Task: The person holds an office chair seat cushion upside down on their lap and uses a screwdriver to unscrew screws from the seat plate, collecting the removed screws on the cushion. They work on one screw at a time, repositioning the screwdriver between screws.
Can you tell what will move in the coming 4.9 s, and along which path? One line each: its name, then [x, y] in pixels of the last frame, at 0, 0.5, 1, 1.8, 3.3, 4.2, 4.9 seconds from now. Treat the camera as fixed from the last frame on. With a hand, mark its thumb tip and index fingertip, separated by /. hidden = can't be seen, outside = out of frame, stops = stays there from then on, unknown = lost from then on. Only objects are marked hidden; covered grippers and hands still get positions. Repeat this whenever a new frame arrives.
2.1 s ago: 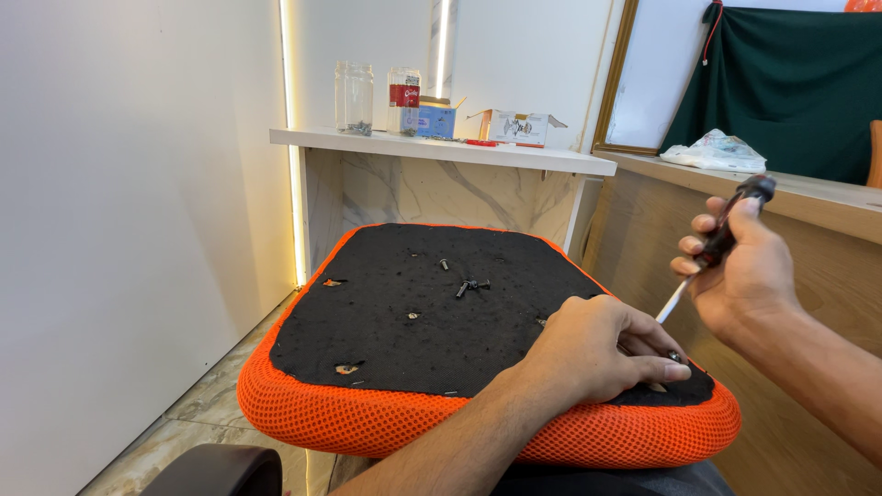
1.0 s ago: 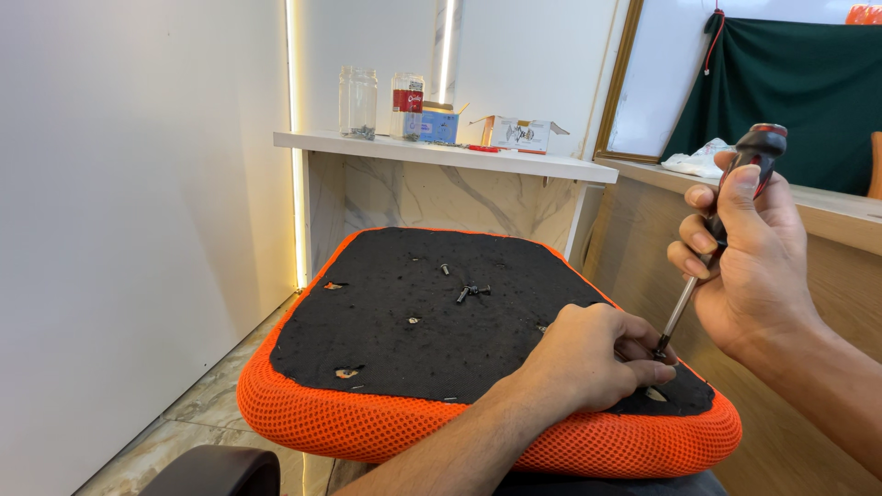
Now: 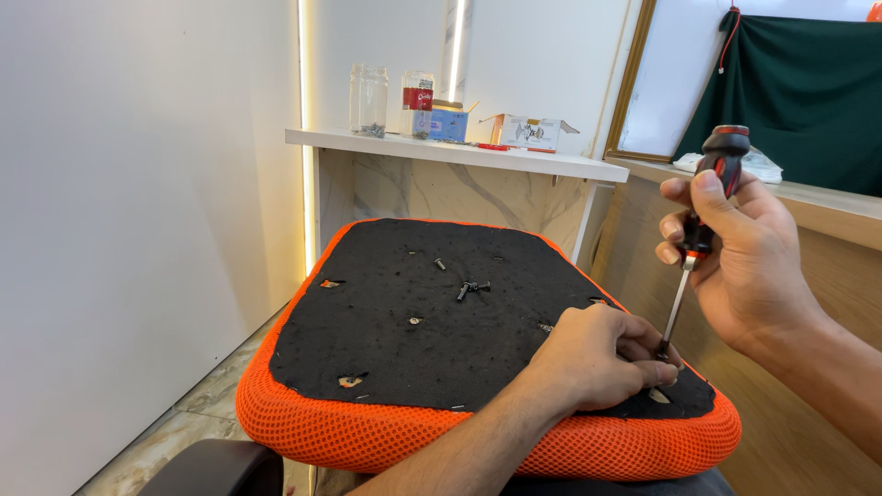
orange seat cushion with black underside: [475, 338] [487, 337] [496, 339] [492, 339] stops
left hand: [672, 378]/[666, 361] [679, 379]/[668, 362] [684, 387]/[677, 365] [691, 384]/[662, 361] [680, 390]/[659, 365] [649, 384]/[662, 358] [621, 356]/[594, 303]
right hand: [710, 175]/[697, 175] [739, 157]/[691, 176] [731, 157]/[682, 176] [733, 160]/[680, 175] [756, 189]/[698, 205] [742, 195]/[697, 206] [746, 186]/[672, 199]

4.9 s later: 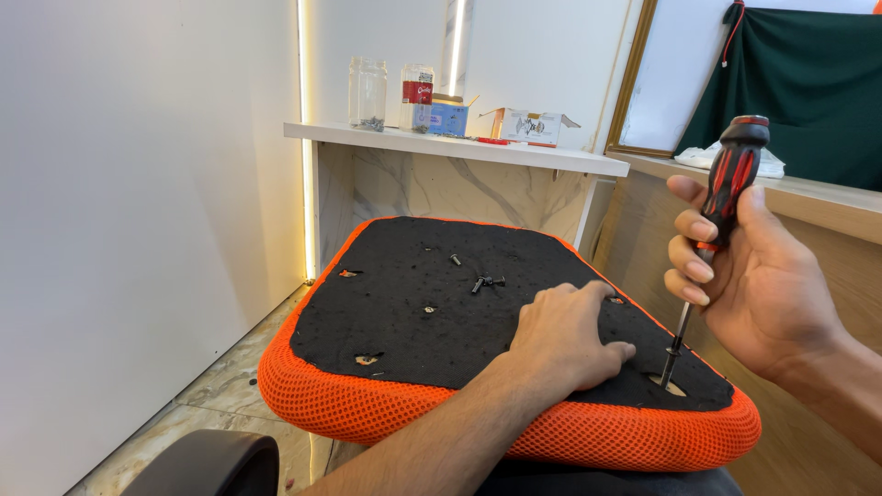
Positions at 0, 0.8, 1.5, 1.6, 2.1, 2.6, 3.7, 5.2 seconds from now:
red and black screwdriver: [711, 234] [704, 233] [706, 239] [699, 241] [698, 238] [698, 239] [697, 242] [690, 246]
left hand: [627, 348]/[600, 297] [642, 372]/[602, 341] stops
right hand: [755, 179]/[680, 192] [743, 184]/[672, 197] [728, 189]/[681, 206] [739, 189]/[673, 202] [735, 196]/[674, 208] [723, 200]/[685, 215] [735, 196]/[674, 210] [721, 191]/[657, 209]

